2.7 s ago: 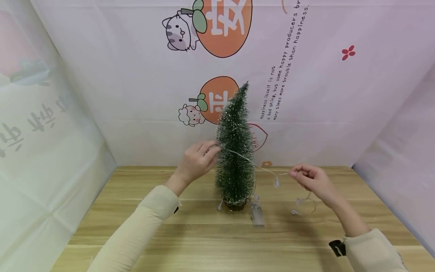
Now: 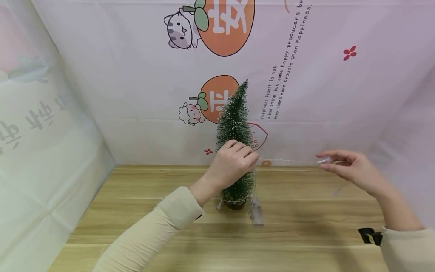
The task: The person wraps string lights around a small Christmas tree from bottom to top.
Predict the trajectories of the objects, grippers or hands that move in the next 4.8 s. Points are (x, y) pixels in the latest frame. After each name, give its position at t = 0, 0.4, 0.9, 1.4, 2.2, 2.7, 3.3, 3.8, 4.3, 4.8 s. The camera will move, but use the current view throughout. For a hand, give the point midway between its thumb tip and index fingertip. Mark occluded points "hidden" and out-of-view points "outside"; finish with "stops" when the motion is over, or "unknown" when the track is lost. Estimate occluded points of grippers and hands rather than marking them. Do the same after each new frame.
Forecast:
string lights with clear battery box: (265, 159) (265, 154) (268, 154) (268, 160) (250, 148) (250, 147) (249, 145) (248, 145) (247, 144) (246, 141)
left hand: (260, 156) (261, 152) (266, 154) (266, 153) (236, 105) (225, 81) (222, 62) (233, 59) (249, 56) (250, 58)
right hand: (323, 162) (344, 151) (370, 131) (370, 102) (341, 76) (316, 64) (281, 59) (267, 57) (256, 51) (259, 62)

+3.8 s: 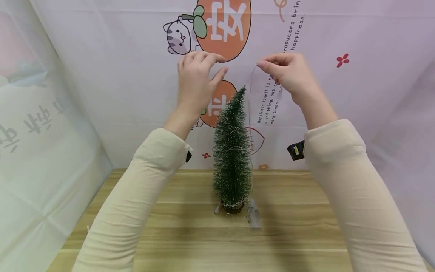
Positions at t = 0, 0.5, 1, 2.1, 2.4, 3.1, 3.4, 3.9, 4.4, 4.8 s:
string lights with clear battery box: (245, 148) (243, 147) (242, 144) (243, 143) (241, 142) stops
left hand: (230, 65) (245, 62) (247, 64) (227, 78) (222, 83) (219, 104) (222, 105) (228, 108) (232, 110) (234, 109)
right hand: (262, 63) (252, 58) (255, 68) (260, 74) (253, 82) (255, 115) (267, 111) (280, 99) (283, 90) (283, 83)

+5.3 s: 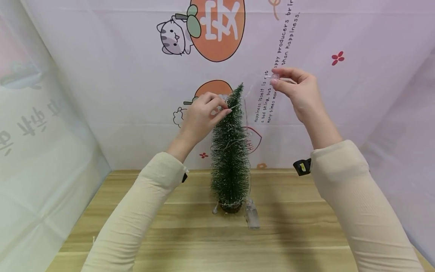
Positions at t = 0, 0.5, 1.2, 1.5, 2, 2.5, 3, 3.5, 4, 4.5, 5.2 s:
right hand: (275, 75) (267, 68) (243, 91) (254, 96) (255, 76) (244, 75) (241, 77) (236, 89) (240, 94) (252, 92) (246, 92)

